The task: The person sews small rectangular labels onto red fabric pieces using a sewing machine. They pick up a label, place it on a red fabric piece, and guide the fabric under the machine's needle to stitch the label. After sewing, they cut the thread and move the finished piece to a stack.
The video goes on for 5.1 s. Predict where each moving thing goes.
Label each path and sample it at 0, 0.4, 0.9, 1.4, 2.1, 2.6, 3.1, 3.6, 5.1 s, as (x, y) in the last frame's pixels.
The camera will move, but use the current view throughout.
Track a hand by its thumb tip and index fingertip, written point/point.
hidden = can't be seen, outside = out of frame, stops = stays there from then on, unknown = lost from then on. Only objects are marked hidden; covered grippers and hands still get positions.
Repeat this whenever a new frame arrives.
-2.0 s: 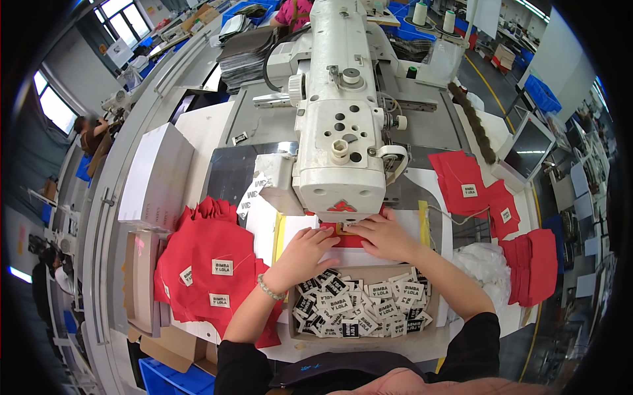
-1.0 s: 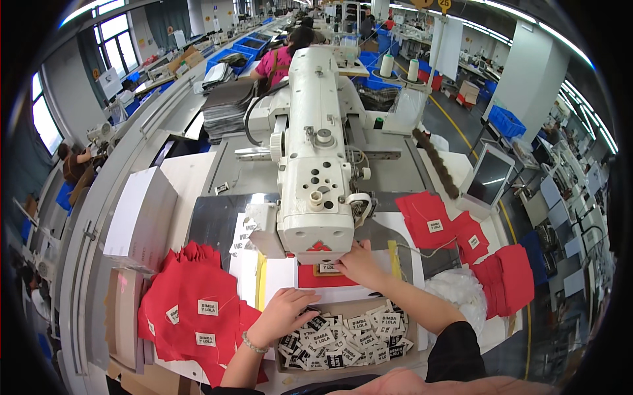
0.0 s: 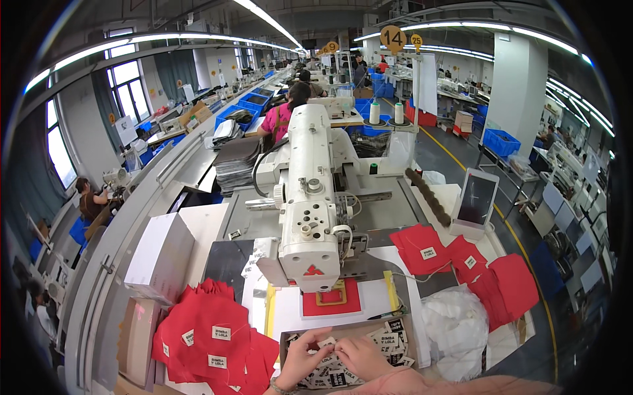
white BIMBA Y LOLA label: (328, 343) (333, 350) (333, 348) (332, 347) (327, 345) (341, 347) (355, 350) (356, 351) (350, 357)
left hand: (332, 349)/(330, 329) (340, 355)/(340, 337) (336, 352)/(329, 346) (334, 352)/(327, 352) (332, 350)/(327, 352) (342, 351)/(335, 354) (357, 355)/(348, 356) (357, 354)/(348, 355) (354, 362)/(351, 356)
right hand: (337, 354)/(340, 349) (338, 352)/(341, 343) (341, 351)/(343, 346) (340, 351)/(343, 347) (336, 355)/(337, 350) (348, 356)/(347, 351) (363, 358)/(364, 353) (361, 359)/(362, 353) (358, 363)/(359, 358)

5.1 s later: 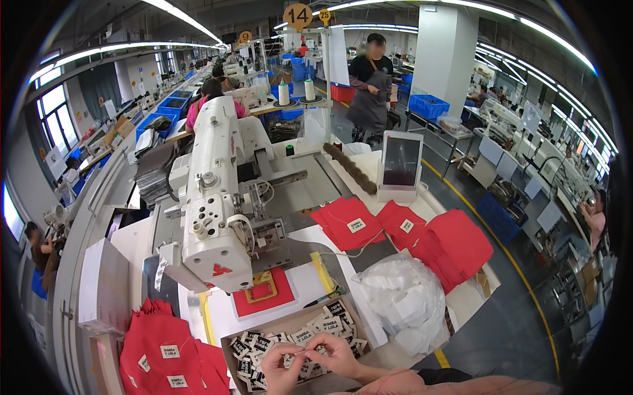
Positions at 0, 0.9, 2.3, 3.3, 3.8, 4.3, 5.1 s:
white BIMBA Y LOLA label: (296, 351) (291, 351) (280, 352) (279, 289) (266, 293) stops
left hand: (303, 355)/(297, 349) (295, 355)/(289, 352) (278, 353)/(271, 344) (261, 321)/(261, 313) (259, 319)/(257, 300) (262, 320)/(262, 297) (264, 322)/(264, 296)
right hand: (307, 355)/(306, 350) (412, 271)/(428, 240) (293, 354)/(291, 350) (278, 284)/(281, 283) (265, 283)/(268, 281) (262, 281)/(267, 276) (287, 306)/(276, 296)

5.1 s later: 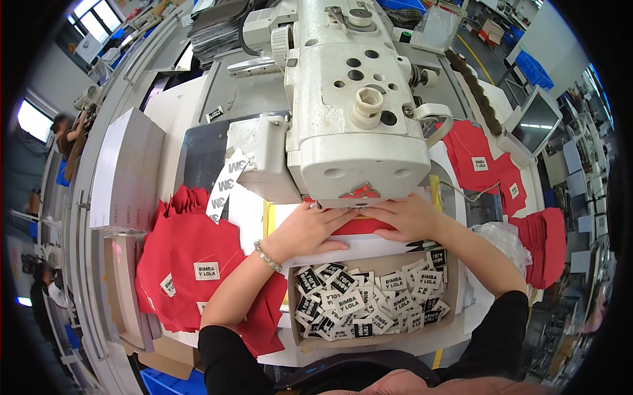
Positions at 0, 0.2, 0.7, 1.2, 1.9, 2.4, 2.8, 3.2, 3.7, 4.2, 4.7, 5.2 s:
left hand: (346, 246)/(356, 211) (343, 244)/(351, 211) (338, 241)/(339, 211) (334, 234)/(326, 212) (333, 231)/(324, 213) (333, 228)/(324, 212) (333, 227)/(323, 212) (331, 224)/(319, 216) (327, 224)/(320, 212) (324, 221)/(324, 205) (312, 211)/(315, 200) (308, 213)/(311, 203)
right hand: (378, 231)/(369, 213) (379, 230)/(371, 213) (389, 229)/(378, 211) (371, 239)/(353, 215) (370, 238)/(352, 215) (369, 236)/(353, 216) (374, 235)/(358, 215) (374, 233)/(358, 214) (373, 233)/(356, 213) (372, 232)/(356, 213) (372, 220)/(354, 202) (373, 222)/(357, 204)

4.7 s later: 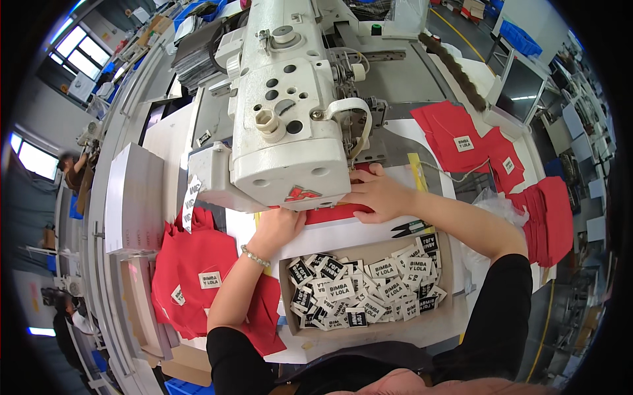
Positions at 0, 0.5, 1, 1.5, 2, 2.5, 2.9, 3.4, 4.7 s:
red fabric piece: (334, 210) (335, 211) (336, 212) (347, 212) stops
left hand: (301, 212)/(302, 202) (298, 216)/(301, 205) (298, 216)/(300, 206) (315, 218)/(320, 204) (331, 218)/(346, 200) (330, 219)/(343, 202) (330, 220)/(338, 205) (335, 221)/(344, 209) (330, 217)/(340, 204)
right hand: (359, 213)/(338, 199) (360, 216)/(341, 201) (372, 223)/(356, 211) (376, 226)/(358, 212) (380, 217)/(369, 206) (378, 218)/(366, 206) (378, 220)/(365, 209) (375, 218)/(363, 204) (373, 219)/(364, 206)

